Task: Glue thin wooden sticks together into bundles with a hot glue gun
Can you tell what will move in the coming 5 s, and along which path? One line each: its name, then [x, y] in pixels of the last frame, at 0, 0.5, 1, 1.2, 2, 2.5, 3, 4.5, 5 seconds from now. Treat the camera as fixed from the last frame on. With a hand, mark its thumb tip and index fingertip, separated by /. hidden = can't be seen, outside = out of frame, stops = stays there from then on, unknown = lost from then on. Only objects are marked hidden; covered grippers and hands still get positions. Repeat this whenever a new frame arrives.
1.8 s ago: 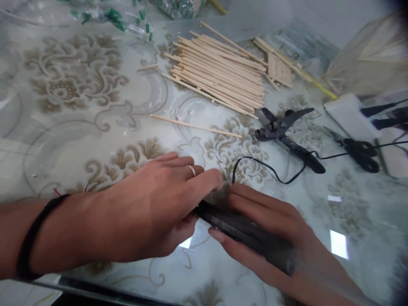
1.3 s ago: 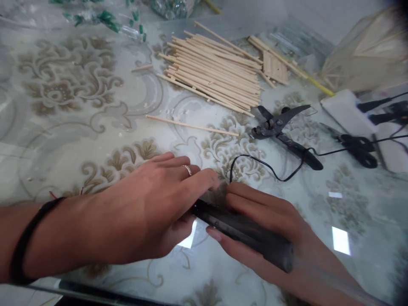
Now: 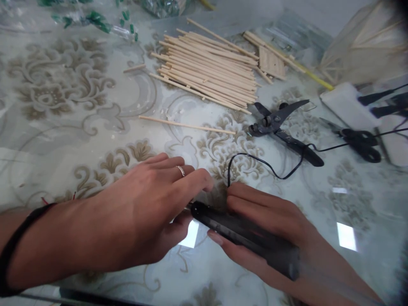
black hot glue gun: [246, 236] [251, 238] [255, 238] [257, 238] [265, 238] [266, 241] [264, 240] [276, 245] [282, 246]
narrow bundle of wooden sticks: hidden hidden [192, 210] [194, 211] [201, 213] [203, 213] [203, 213] [214, 215] [218, 216]
left hand: [183, 204]/[196, 204] [182, 202]/[196, 204] [183, 201]/[195, 203] [184, 201]/[194, 202] [188, 201]/[192, 211] [188, 200]/[193, 212] [189, 201]/[193, 213] [190, 201]/[198, 212] [190, 201]/[197, 213]
right hand: [216, 220]/[233, 241] [219, 225]/[230, 238] [219, 225]/[236, 242] [222, 224]/[238, 243] [231, 222]/[257, 246] [232, 227]/[261, 243] [230, 227]/[255, 240] [241, 233]/[273, 254] [248, 234]/[283, 256]

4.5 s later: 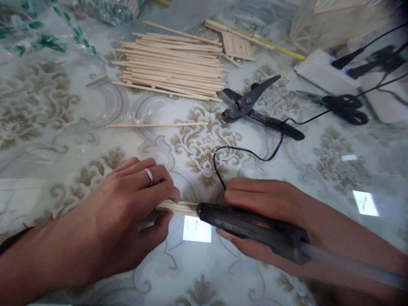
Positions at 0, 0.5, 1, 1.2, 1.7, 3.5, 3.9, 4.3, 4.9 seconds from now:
black hot glue gun: [254, 229] [259, 229] [264, 229] [265, 227] [269, 228] [342, 157] [337, 174] stops
narrow bundle of wooden sticks: [191, 210] [195, 210] [199, 210] [200, 210] [204, 210] [211, 212] [208, 214] [202, 212] [202, 211]
left hand: [168, 201]/[176, 210] [168, 200]/[174, 211] [167, 199]/[176, 210] [165, 199]/[175, 209] [166, 197]/[175, 208] [160, 199]/[171, 205] [155, 201]/[166, 211] [158, 200]/[173, 210] [163, 198]/[176, 208]
right hand: [222, 223]/[251, 238] [229, 223]/[259, 239] [231, 224]/[262, 240] [233, 225]/[263, 242] [233, 224]/[263, 239] [317, 154]/[328, 164] [383, 177]/[354, 165] [199, 217]/[200, 206] [209, 210]/[209, 223]

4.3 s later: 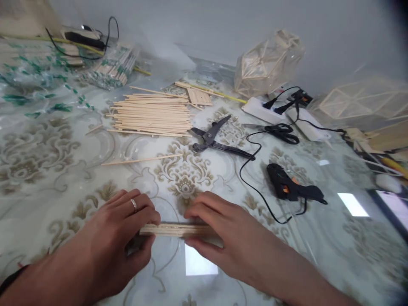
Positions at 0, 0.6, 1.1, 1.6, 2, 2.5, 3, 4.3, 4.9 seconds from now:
narrow bundle of wooden sticks: [184, 230] [183, 229] [176, 229] [175, 229] [174, 229] [176, 229] stops
left hand: [146, 224]/[159, 231] [150, 221]/[161, 229] [142, 224]/[143, 233] [140, 222]/[140, 234] [141, 221]/[141, 231] [142, 220]/[138, 238] [141, 221]/[139, 240] [142, 220]/[148, 231] [144, 224]/[148, 219]
right hand: [184, 237]/[183, 226] [190, 228]/[190, 240] [192, 225]/[191, 240] [193, 225]/[188, 236] [196, 224]/[189, 236] [193, 226]/[190, 240] stops

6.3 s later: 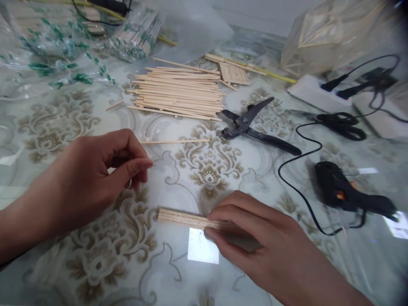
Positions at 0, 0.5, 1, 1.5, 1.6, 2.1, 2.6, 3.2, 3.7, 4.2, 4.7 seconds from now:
left hand: [145, 160]/[138, 174] [147, 166]/[153, 174] [155, 176]/[152, 184] [149, 183]/[148, 191] [149, 185]/[145, 191] [155, 186]/[153, 186] [146, 180]/[149, 181] [150, 177]/[150, 183] [153, 175]/[152, 181] [154, 168]/[151, 167] [159, 162]/[150, 171]

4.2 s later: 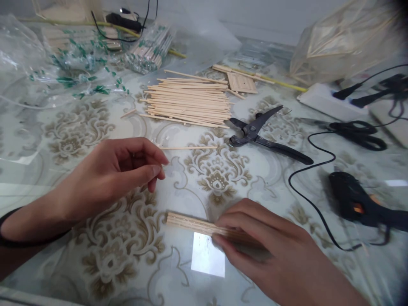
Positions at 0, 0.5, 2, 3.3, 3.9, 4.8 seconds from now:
left hand: [166, 173]/[163, 171] [170, 167]/[162, 176] [154, 167]/[154, 170] [167, 168]/[160, 175] [168, 169]/[161, 175] unknown

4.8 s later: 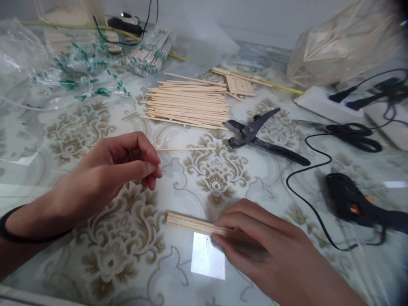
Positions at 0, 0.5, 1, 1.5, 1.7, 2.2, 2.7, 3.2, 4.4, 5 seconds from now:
narrow bundle of wooden sticks: [208, 228] [208, 228] [209, 228] [209, 228] [208, 228] [204, 227] [205, 227] [205, 227] [210, 228] [206, 237]
right hand: [226, 224]/[219, 240] [224, 225]/[218, 239] [226, 226]/[219, 239] [223, 225]/[219, 238] [223, 225]/[220, 241] [221, 226]/[220, 241] [222, 224]/[221, 242] [225, 223]/[222, 239] [220, 226]/[217, 236] [220, 231]/[214, 243]

